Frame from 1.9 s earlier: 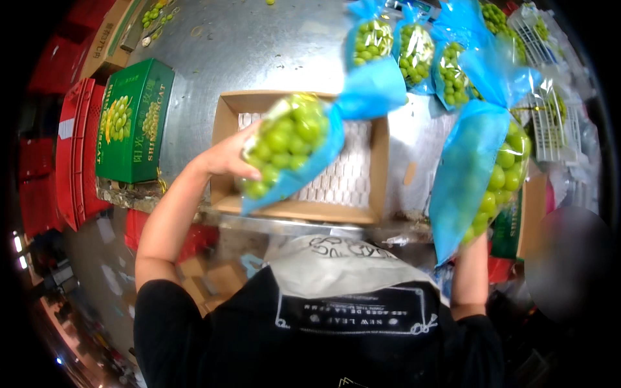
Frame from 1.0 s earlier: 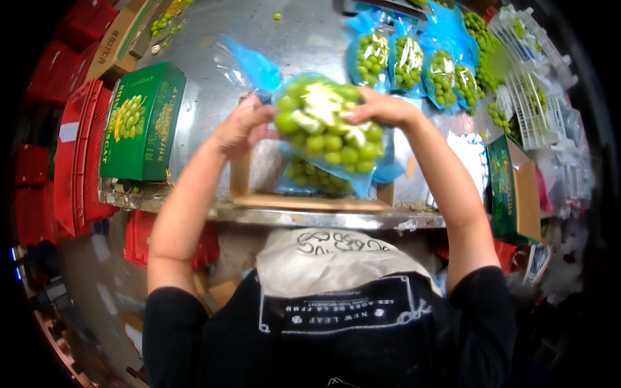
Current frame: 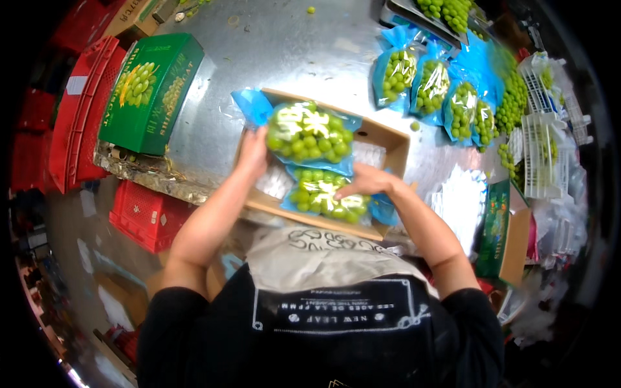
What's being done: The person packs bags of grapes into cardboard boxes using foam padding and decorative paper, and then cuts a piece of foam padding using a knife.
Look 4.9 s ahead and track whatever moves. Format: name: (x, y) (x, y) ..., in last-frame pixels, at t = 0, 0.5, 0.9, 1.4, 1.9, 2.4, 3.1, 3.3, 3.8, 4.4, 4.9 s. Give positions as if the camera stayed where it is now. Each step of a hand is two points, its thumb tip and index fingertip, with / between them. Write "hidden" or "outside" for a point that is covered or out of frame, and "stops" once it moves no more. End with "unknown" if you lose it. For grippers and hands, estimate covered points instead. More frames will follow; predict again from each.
blue bag of green grapes: (326, 194) (343, 196) stops
holographic sticker sheet: hidden (476, 189) (476, 189) (478, 193) (522, 154) (430, 191) (406, 187) (411, 174) (405, 175) (421, 185) (420, 190)
left hand: (266, 124)/(272, 123) (270, 136)/(270, 140) (291, 140)/(290, 112) (308, 158)/(315, 134) (371, 176)/(389, 146) (419, 156)/(404, 101) (383, 156)/(395, 154) (386, 148)/(389, 146) (376, 147)/(372, 125) (414, 217)/(426, 211) (410, 220)/(417, 218)
right hand: (338, 199)/(338, 176) (339, 182)/(364, 141) (400, 171)/(410, 149) (474, 210)/(469, 210) (530, 191)/(533, 180) (467, 179)/(461, 168) (448, 168)/(436, 156) (461, 171)/(441, 155) (429, 204)/(427, 184) (435, 220)/(426, 206) (431, 218)/(417, 212)

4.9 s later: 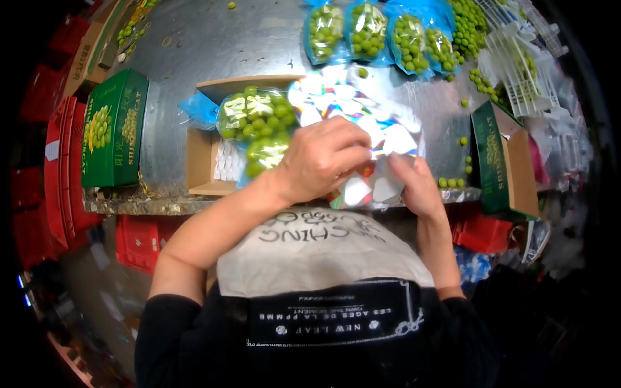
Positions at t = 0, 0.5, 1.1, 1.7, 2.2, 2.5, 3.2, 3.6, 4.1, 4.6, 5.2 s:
holographic sticker sheet: (364, 126) (449, 136) (422, 145) (398, 139) (366, 136) (353, 122) (368, 113) (429, 104) (435, 121) (431, 117) (483, 98)
red sticker: (366, 169) (301, 144) (307, 150) (312, 156) stops
red sticker: hidden hidden hidden hidden hidden hidden hidden (182, 134) (228, 116) stops
left hand: (361, 162)/(365, 155) (298, 130)/(295, 131) (309, 168)/(321, 137) (331, 112)/(331, 95) (323, 103)/(321, 79) (305, 106)/(301, 89) (307, 129)/(299, 127) (179, 125)/(175, 117) (225, 110)/(217, 101) (227, 114)/(215, 106) (244, 145)/(228, 111)
right hand: (392, 153)/(376, 153) (498, 155)/(484, 134) (467, 150)/(451, 134) (451, 141)/(437, 126) (422, 130)/(411, 126) (381, 104)/(374, 99) (412, 104)/(407, 96) (481, 131)/(471, 115) (484, 150)/(477, 135) (480, 143)/(472, 128) (512, 140)/(507, 124)

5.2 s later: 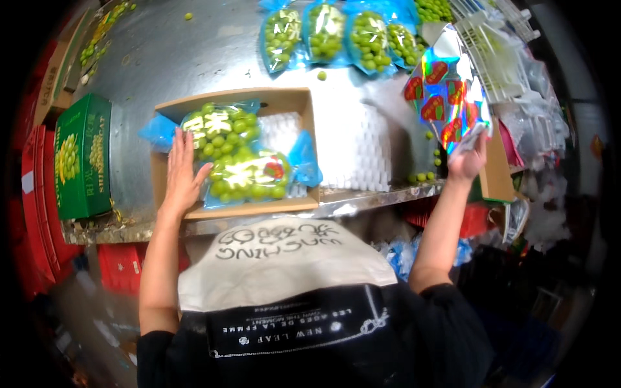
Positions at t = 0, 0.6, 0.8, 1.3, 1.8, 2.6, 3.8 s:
holographic sticker sheet: (448, 95) (414, 101) stops
white foam net: (354, 147) (357, 148) (396, 136) (306, 142) (259, 131) (143, 148) (153, 149)
left hand: (206, 165)/(188, 132) (207, 162)/(193, 133) (251, 162)/(247, 125) (312, 145)/(313, 124) (248, 154)/(234, 126) (143, 151)/(125, 140) (157, 157)/(141, 132)
right hand: (481, 132)/(475, 117) (385, 153)/(384, 152) (415, 143)/(410, 128) (360, 146)/(369, 122) (276, 168)/(283, 122) (177, 142)/(165, 140) (201, 159)/(191, 145)

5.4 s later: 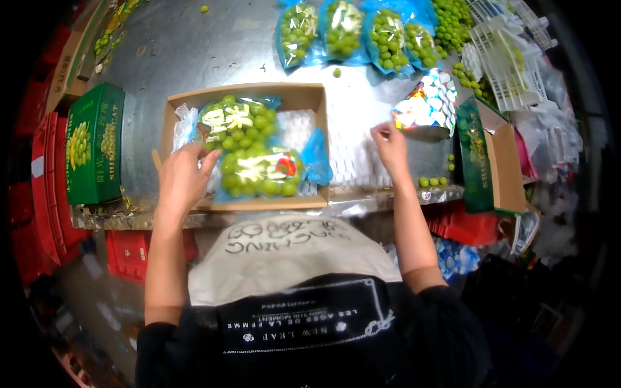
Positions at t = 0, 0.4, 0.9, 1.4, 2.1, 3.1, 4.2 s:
white foam net: (359, 145) (382, 116) (323, 99) (301, 124) (315, 143) (309, 143) (309, 143)
left hand: (216, 157)/(207, 154) (297, 162)/(293, 121) (330, 136)/(328, 100) (310, 139)/(290, 106) (285, 184)/(290, 156) (233, 188)/(227, 155) (228, 174)/(220, 150)
right hand: (361, 132)/(372, 128) (392, 126)/(389, 104) (335, 103)/(342, 91) (328, 123)/(331, 101) (325, 182)/(315, 128) (318, 168)/(322, 146) (416, 213)/(412, 191)

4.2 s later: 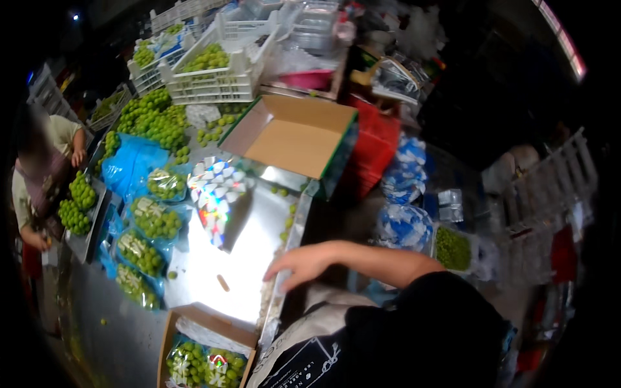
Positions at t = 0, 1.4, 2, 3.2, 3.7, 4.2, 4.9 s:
white foam net: hidden (285, 82) (236, 280) (238, 353) (311, 353) (352, 297) (337, 87)
left hand: outside/(196, 386) (303, 99)/(241, 73) (186, 349)/(173, 347) (284, 364)/(269, 376) (345, 357)/(330, 360) (361, 321)/(346, 314) (340, 275)/(331, 279)
right hand: (283, 291)/(268, 279) (306, 67)/(285, 56) (261, 223)/(212, 235) (267, 358)/(247, 366) (349, 344)/(320, 367) (359, 295)/(347, 292) (348, 75)/(340, 74)

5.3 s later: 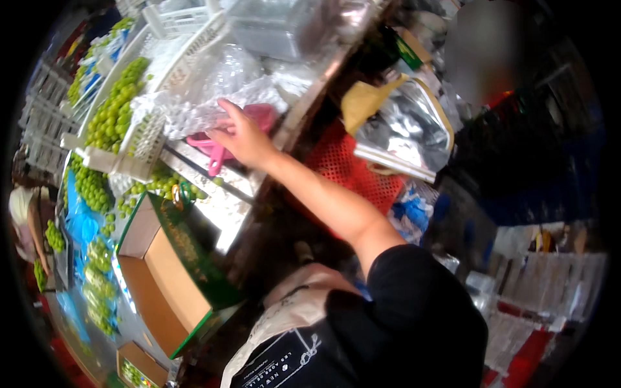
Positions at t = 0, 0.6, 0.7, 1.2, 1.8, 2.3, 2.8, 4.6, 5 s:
white foam net: (182, 113) (219, 111) (219, 111) (219, 111) (219, 111) hidden hidden hidden hidden
gold foil-lined bag: (400, 124) (401, 104) (400, 107) (380, 132) (309, 226) (309, 226) hidden hidden hidden
left hand: (246, 329)/(243, 327) (241, 316)/(239, 315) (240, 320)/(238, 318) (237, 322)/(236, 320) (237, 334)/(233, 330) outside unknown
right hand: (209, 139)/(223, 102) (434, 105)/(433, 104) (442, 85)/(442, 84) (411, 114)/(413, 113) (336, 295)/(294, 259) unknown

